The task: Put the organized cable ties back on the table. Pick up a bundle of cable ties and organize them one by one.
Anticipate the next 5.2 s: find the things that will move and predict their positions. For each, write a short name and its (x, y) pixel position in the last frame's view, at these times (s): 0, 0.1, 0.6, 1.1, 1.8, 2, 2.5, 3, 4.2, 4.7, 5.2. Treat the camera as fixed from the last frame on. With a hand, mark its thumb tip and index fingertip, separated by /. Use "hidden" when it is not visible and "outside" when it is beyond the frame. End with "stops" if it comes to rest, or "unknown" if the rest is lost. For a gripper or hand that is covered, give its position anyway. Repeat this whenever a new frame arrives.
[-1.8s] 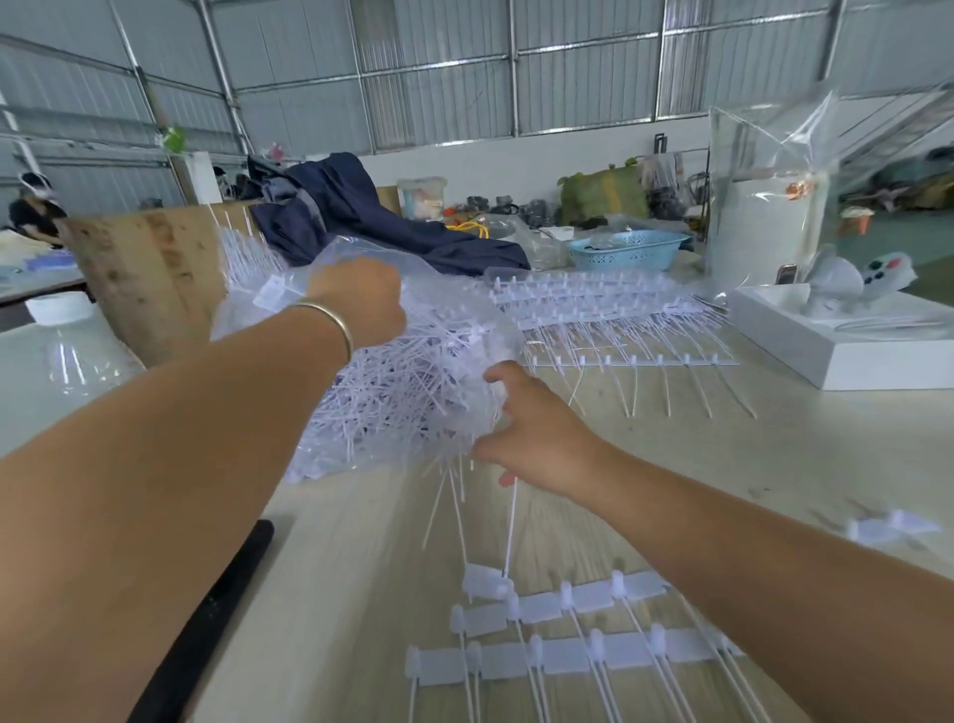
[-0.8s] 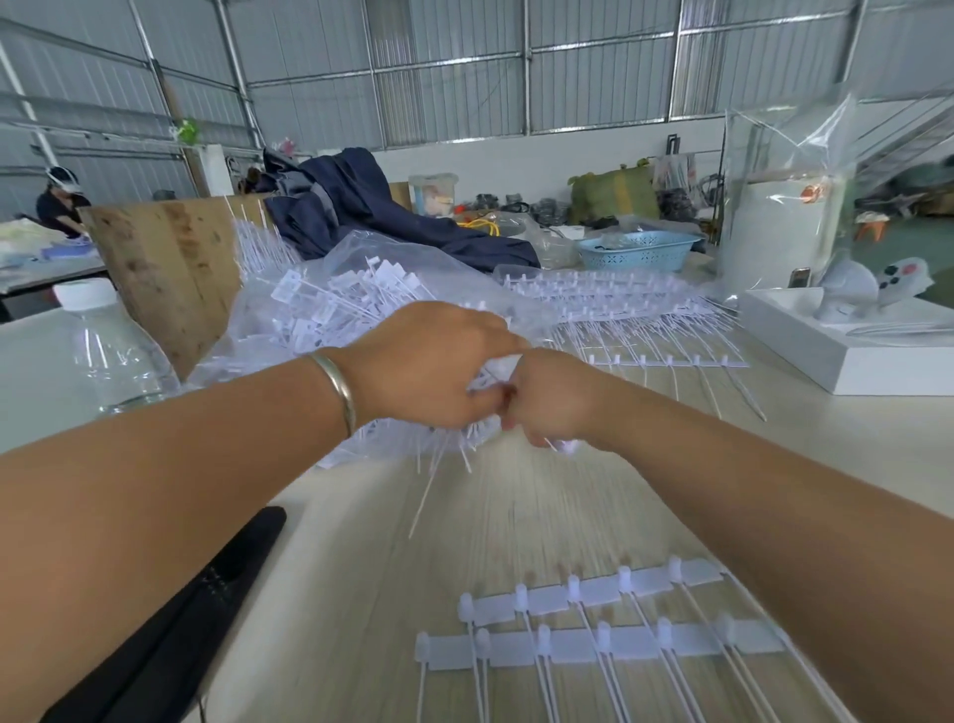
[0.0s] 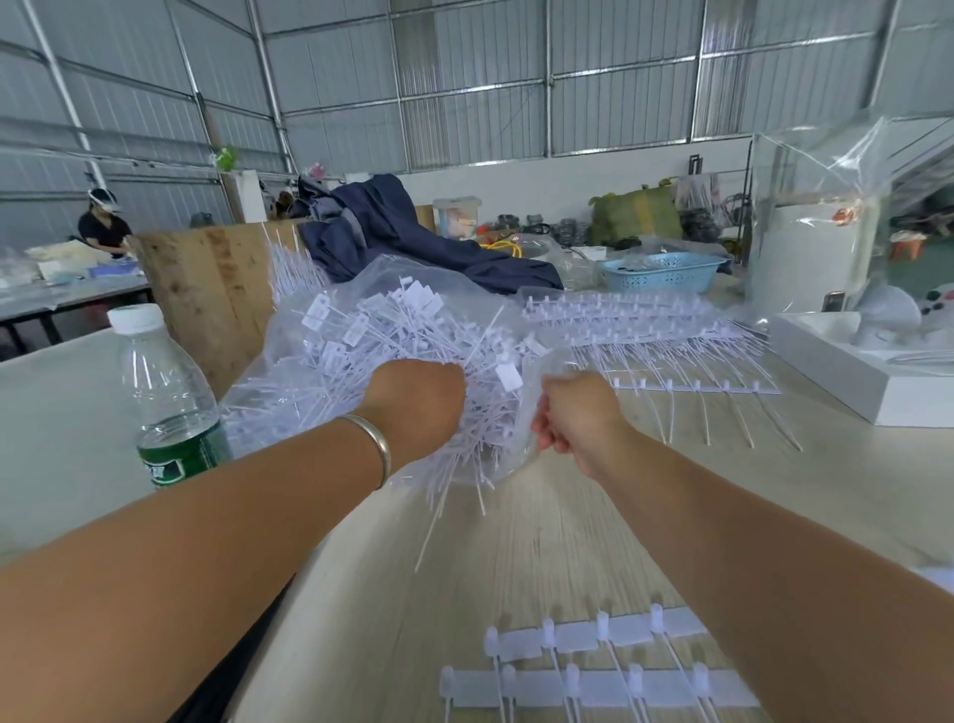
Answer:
clear plastic bag of white cable ties: (391, 358) (387, 359) (385, 366) (387, 370) (396, 384) stops
strip of joined white cable ties: (663, 623) (663, 623) (663, 623) (663, 623) (738, 567) (737, 564) (762, 584) (784, 521) (777, 585) (773, 610) (785, 571)
strip of joined white cable ties: (671, 687) (671, 687) (671, 687) (671, 687) (755, 647) (762, 655) (839, 709) outside stops
left hand: (430, 392)/(437, 386) (432, 392)/(438, 396) (497, 383)/(490, 374) (522, 366)/(514, 373) (580, 551)/(580, 491) (568, 571)/(548, 549) (555, 571)/(556, 529) (551, 531)/(559, 505) (687, 573)/(704, 600) (778, 646)/(761, 642) (728, 587)/(677, 579)
right hand: (547, 381)/(540, 402) (547, 351)/(542, 378) (559, 353)/(559, 376) (650, 631)/(651, 599) (743, 605)/(710, 578) (763, 582)/(742, 513) (809, 579)/(756, 543) (857, 516)/(849, 528) (764, 595)/(816, 632) (717, 592)/(814, 647) (744, 565)/(838, 619)

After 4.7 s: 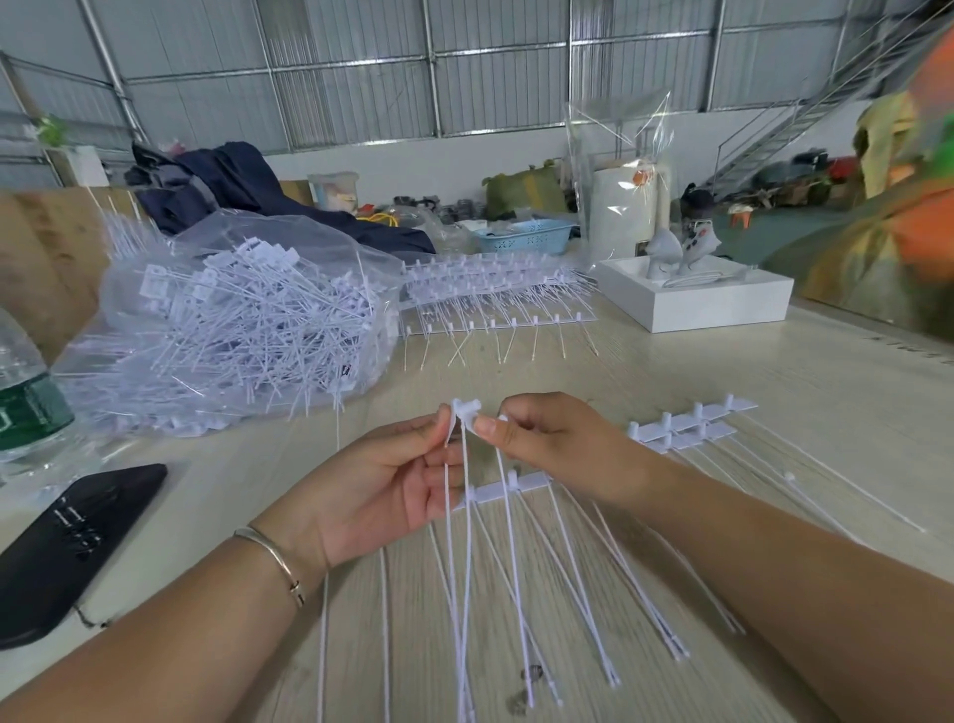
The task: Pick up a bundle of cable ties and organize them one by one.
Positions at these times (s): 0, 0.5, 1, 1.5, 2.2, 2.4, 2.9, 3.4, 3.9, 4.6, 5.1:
strip of joined white cable ties: (504, 422) (513, 398) (508, 413) (514, 454) (542, 411) (554, 400) (540, 422) (522, 405) (515, 400) (501, 424) (506, 398)
strip of joined white cable ties: (525, 483) (525, 483) (525, 483) (525, 483) (525, 483) (529, 518) (521, 463) stops
bunch of separate white cable ties: hidden hidden hidden hidden (393, 470) (425, 496) (384, 446) (396, 414) (391, 424) (424, 443) (402, 444)
left hand: (466, 414)/(475, 428) (450, 394)/(439, 412) (434, 422)/(434, 426) (447, 492)/(418, 492) (445, 469)/(420, 459) (494, 511)/(453, 553) (410, 465)/(429, 466) (451, 394)/(442, 419) (445, 415)/(448, 409) (484, 448)/(492, 435) (463, 415)/(452, 420)
right hand: (470, 419)/(530, 441) (483, 394)/(542, 420) (507, 408)/(496, 405) (516, 433)/(499, 440) (558, 400)/(539, 403) (567, 394)/(555, 392) (551, 415)/(535, 418) (535, 408)/(514, 400) (486, 415)/(482, 398) (499, 437)/(509, 448) (512, 396)/(530, 396)

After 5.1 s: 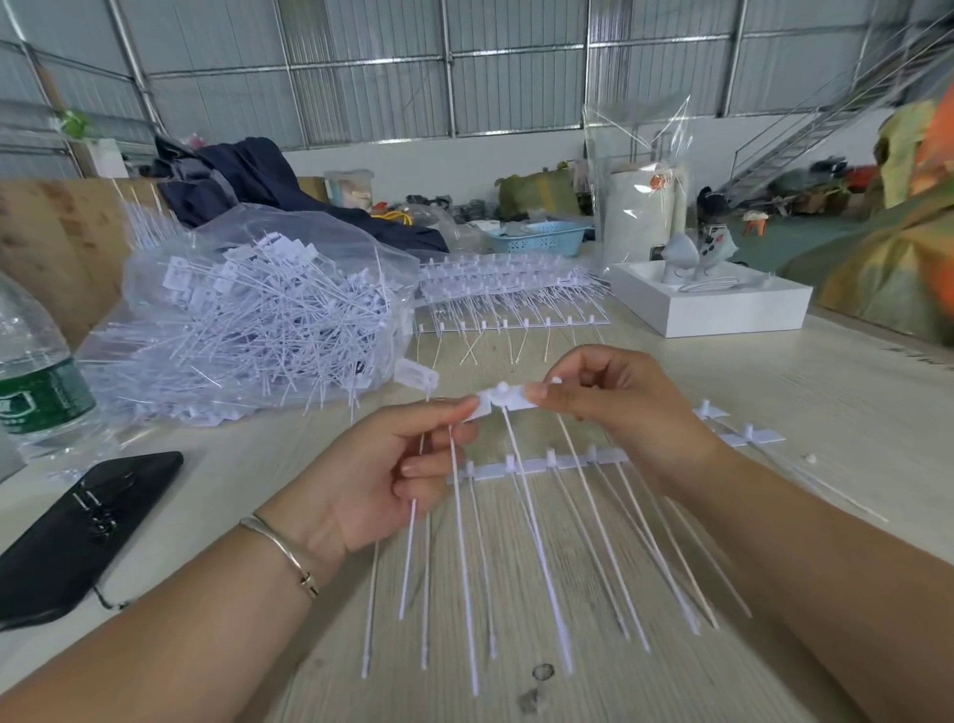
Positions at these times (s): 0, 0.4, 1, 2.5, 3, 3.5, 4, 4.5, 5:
strip of joined white cable ties: (525, 397) (524, 421) (534, 393) (518, 386) (515, 403) (537, 382) (533, 387) (526, 399) (520, 398)
bunch of separate white cable ties: (419, 440) (413, 438) (412, 446) (418, 450) (440, 459) (424, 445) (404, 445) (423, 452) (428, 451)
left hand: (480, 413)/(469, 417) (488, 442)/(454, 441) (455, 378)/(445, 418) (483, 399)/(441, 409) (501, 426)/(483, 436) (465, 383)/(447, 416) (464, 404)/(401, 411) (495, 429)/(464, 420) (489, 423)/(452, 419)
right hand: (530, 395)/(546, 396) (524, 421)/(528, 408) (540, 395)/(534, 388) (517, 380)/(549, 418) (504, 410)/(538, 433) (534, 377)/(564, 396) (538, 382)/(547, 391) (528, 389)/(541, 398) (526, 394)/(541, 414)

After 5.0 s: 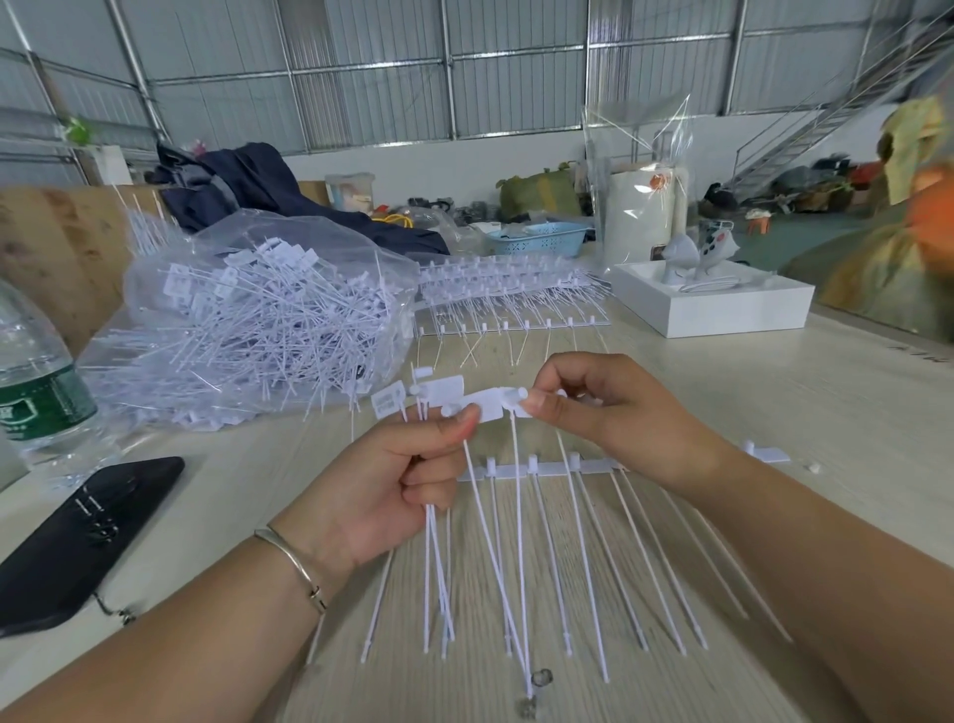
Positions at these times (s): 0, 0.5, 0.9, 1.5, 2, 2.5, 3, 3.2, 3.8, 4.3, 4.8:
strip of joined white cable ties: (517, 401) (518, 403) (513, 407) (542, 374) (531, 395) (517, 398) (517, 400) (513, 395) (501, 397) (533, 388) (555, 412)
bunch of separate white cable ties: (425, 455) (431, 452) (459, 477) (444, 451) (433, 444) (419, 445) (432, 449) (439, 447) (453, 466) (426, 452) (414, 454)
left hand: (485, 426)/(449, 422) (493, 418)/(449, 421) (521, 434)/(503, 459) (473, 395)/(470, 428) (460, 363)/(448, 417) (485, 410)/(432, 421) (491, 417)/(440, 432) (496, 412)/(452, 432) (511, 419)/(528, 457) (487, 398)/(476, 415) (476, 424)/(469, 433)
right hand: (522, 397)/(539, 417) (522, 406)/(547, 417) (505, 419)/(520, 434) (549, 384)/(555, 373) (536, 403)/(541, 388) (521, 399)/(535, 409) (519, 400)/(556, 416) (519, 401)/(539, 423) (496, 401)/(512, 438) (517, 387)/(536, 385) (557, 398)/(550, 403)

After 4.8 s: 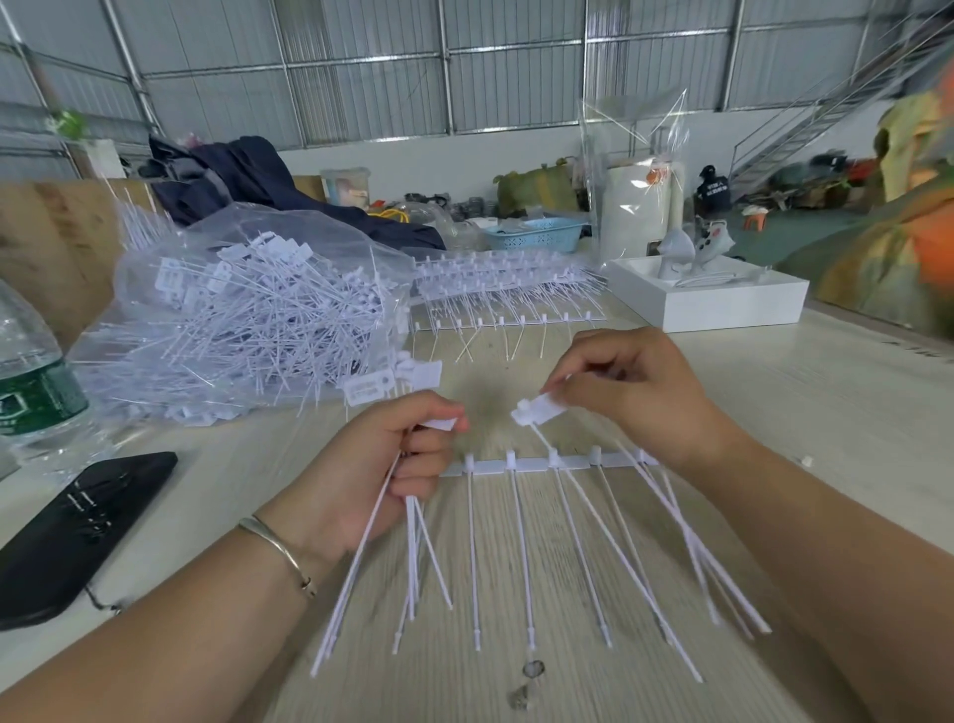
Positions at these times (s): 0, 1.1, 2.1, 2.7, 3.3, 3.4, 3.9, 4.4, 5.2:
strip of joined white cable ties: (549, 405) (514, 390) (508, 395) (530, 368) (521, 413) (525, 411) (518, 386) (513, 383) (521, 392)
bunch of separate white cable ties: (407, 447) (420, 445) (440, 451) (426, 442) (431, 451) (441, 453) (432, 446) (454, 449) (418, 443)
left hand: (469, 417)/(462, 426) (479, 407)/(453, 417) (502, 413)/(493, 430) (487, 391)/(464, 419) (467, 389)/(483, 418) (473, 383)/(515, 435) (488, 406)/(491, 415) (517, 410)/(524, 431) (487, 408)/(449, 410)
right hand: (550, 391)/(544, 396) (516, 369)/(544, 393) (500, 413)/(528, 429) (535, 381)/(542, 379) (536, 408)/(534, 401) (534, 403)/(539, 395) (531, 389)/(549, 390) (508, 411)/(526, 418) (540, 409)/(539, 384)

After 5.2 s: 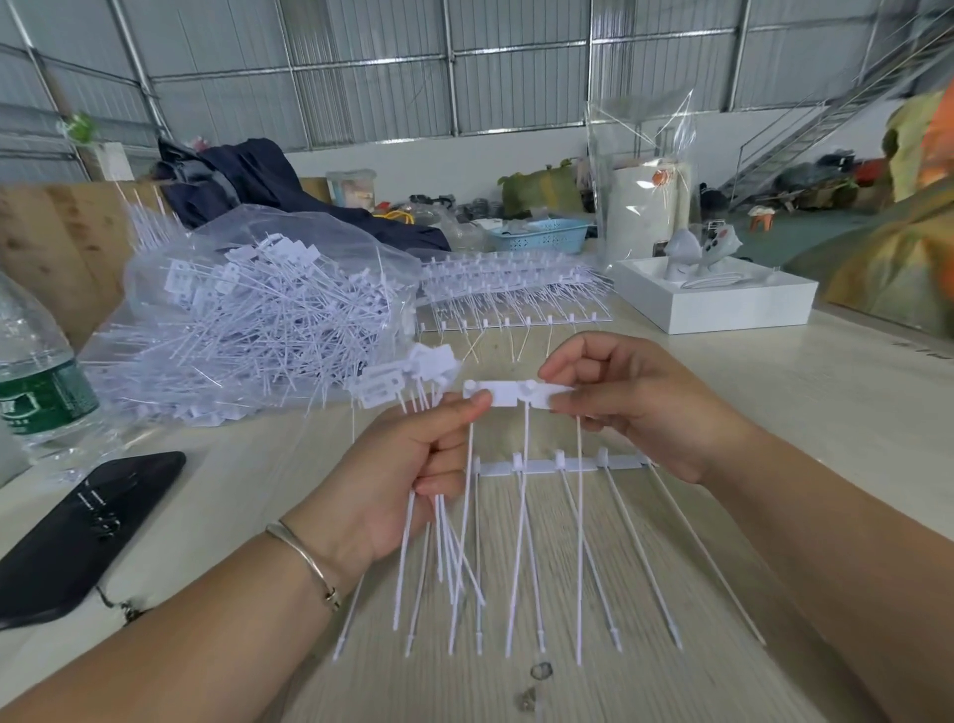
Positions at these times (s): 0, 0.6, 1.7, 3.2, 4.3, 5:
strip of joined white cable ties: (528, 394) (518, 397) (528, 403) (522, 412) (517, 405) (546, 383)
bunch of separate white cable ties: (425, 444) (454, 451) (424, 446) (448, 459) (423, 448) (431, 451)
left hand: (494, 409)/(456, 411) (528, 430)/(504, 448) (495, 413)/(501, 428) (523, 441)/(497, 448) (496, 406)/(482, 435) (501, 425)/(458, 429)
right hand: (547, 410)/(546, 385) (526, 426)/(528, 415) (559, 404)/(539, 397) (514, 425)/(521, 428) (534, 406)/(511, 395) (556, 392)/(550, 375)

